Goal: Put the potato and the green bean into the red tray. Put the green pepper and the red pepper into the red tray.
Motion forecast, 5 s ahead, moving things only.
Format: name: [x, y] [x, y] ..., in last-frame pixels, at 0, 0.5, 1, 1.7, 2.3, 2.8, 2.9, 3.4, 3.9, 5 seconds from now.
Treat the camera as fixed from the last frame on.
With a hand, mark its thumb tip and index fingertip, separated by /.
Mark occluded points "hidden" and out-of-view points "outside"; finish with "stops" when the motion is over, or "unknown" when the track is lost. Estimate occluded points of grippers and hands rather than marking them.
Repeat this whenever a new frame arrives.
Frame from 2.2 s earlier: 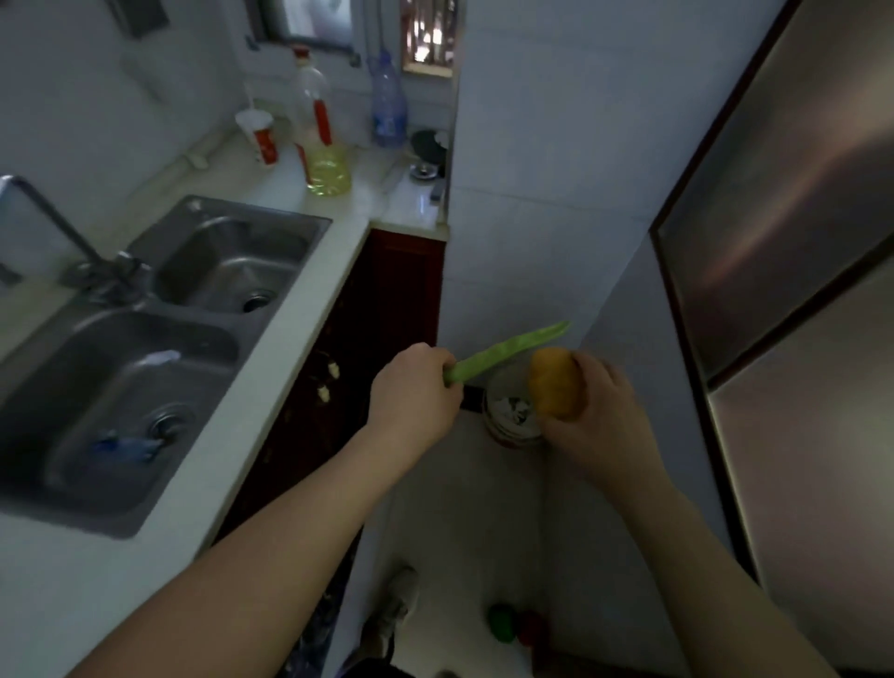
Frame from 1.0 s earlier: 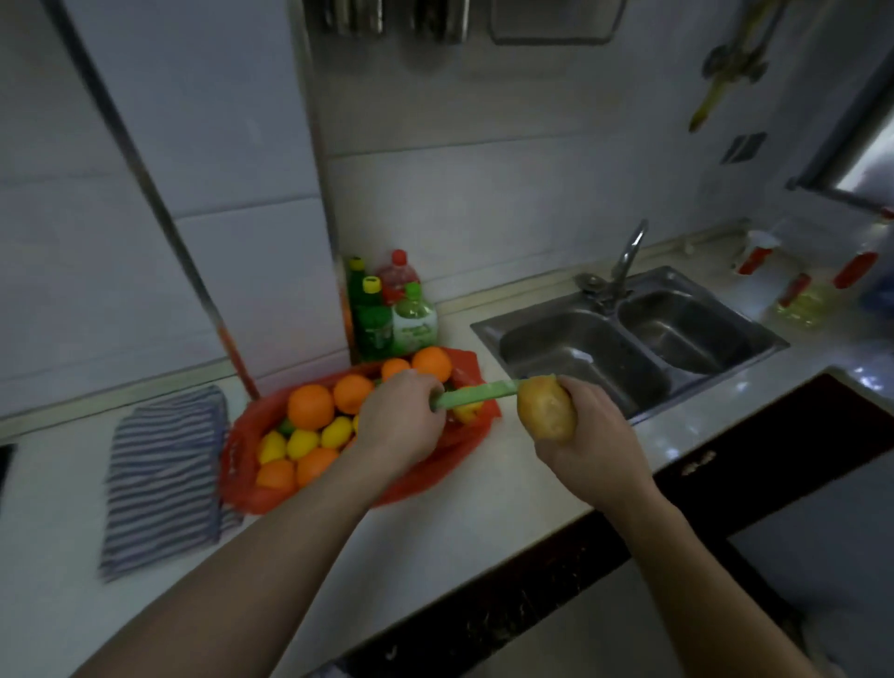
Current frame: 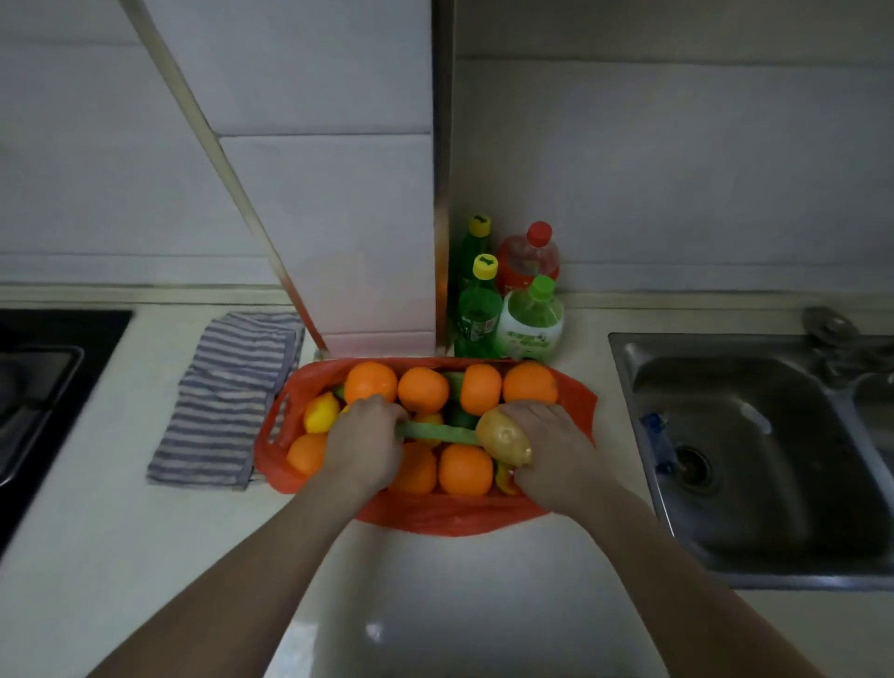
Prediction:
long green bean: [441, 433] [431, 434] [432, 434] [420, 440] [420, 440] [420, 440] [420, 440] [420, 440] [420, 440] hidden
left hand: [398, 429]/[407, 424] [395, 439]/[402, 424] [397, 444]/[406, 423] [374, 420]/[378, 374] [346, 451]/[370, 390] outside/[444, 603] outside unknown
right hand: [519, 465]/[496, 405] [516, 455]/[484, 399] [515, 456]/[489, 398] [468, 459]/[489, 397] [455, 540]/[509, 483] outside outside unknown

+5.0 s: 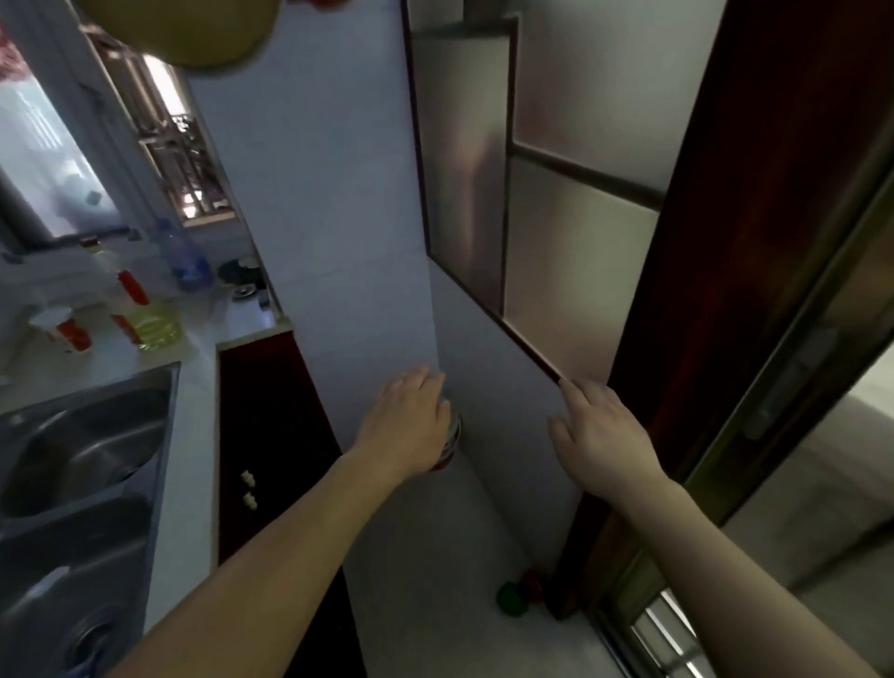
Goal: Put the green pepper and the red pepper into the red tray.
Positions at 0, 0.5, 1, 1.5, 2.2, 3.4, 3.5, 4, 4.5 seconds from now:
green bell pepper: [513, 598] [513, 598] [513, 598] [513, 598] [513, 598] [512, 601] [513, 602] [508, 595] [481, 557]
red bell pepper: [534, 584] [534, 584] [534, 584] [534, 584] [534, 584] [526, 582] [526, 582] [526, 582] [510, 561]
left hand: [446, 395]/[437, 363] [476, 358]/[468, 337] [465, 354]/[465, 338] [474, 405]/[477, 391] [493, 530]/[494, 524] [506, 600]/[517, 579] [507, 602]/[518, 580] [502, 598]/[511, 578] [478, 565]/[480, 543]
right hand: [554, 410]/[564, 391] [559, 375]/[570, 351] [525, 369]/[544, 355] [520, 413]/[533, 404] [519, 530]/[525, 526] [522, 590]/[528, 566] [523, 590]/[529, 567] [520, 589]/[529, 566] [505, 569]/[513, 546]

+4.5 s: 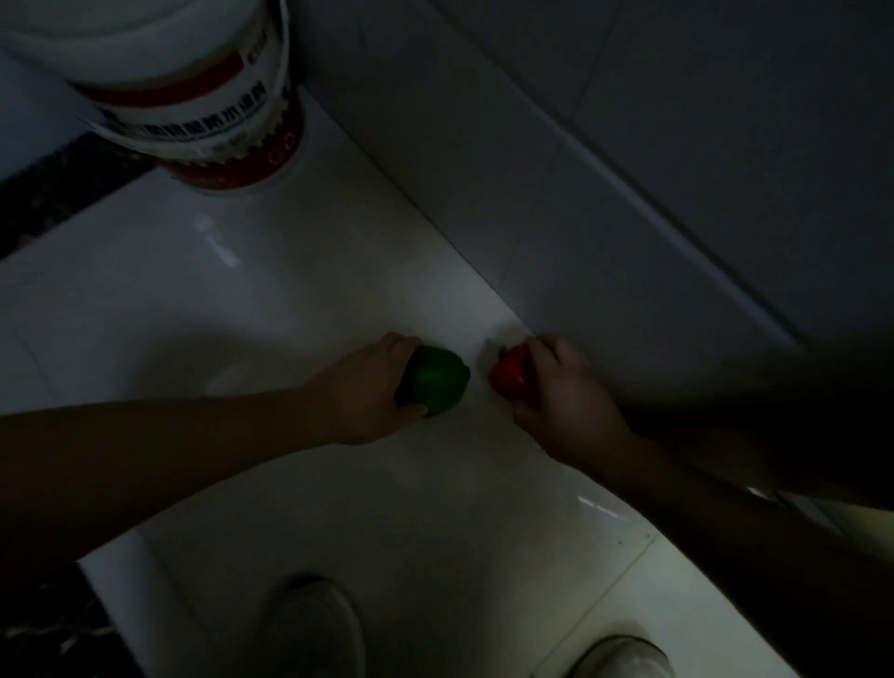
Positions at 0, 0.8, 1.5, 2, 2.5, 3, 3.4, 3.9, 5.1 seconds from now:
green bell pepper: [434, 380] [211, 280] hidden hidden hidden hidden hidden hidden hidden
red bell pepper: [515, 373] [385, 305] hidden hidden hidden hidden hidden hidden hidden
left hand: [429, 410]/[423, 347] [236, 339]/[183, 249] unknown
right hand: [512, 402]/[526, 336] [393, 362]/[384, 261] unknown

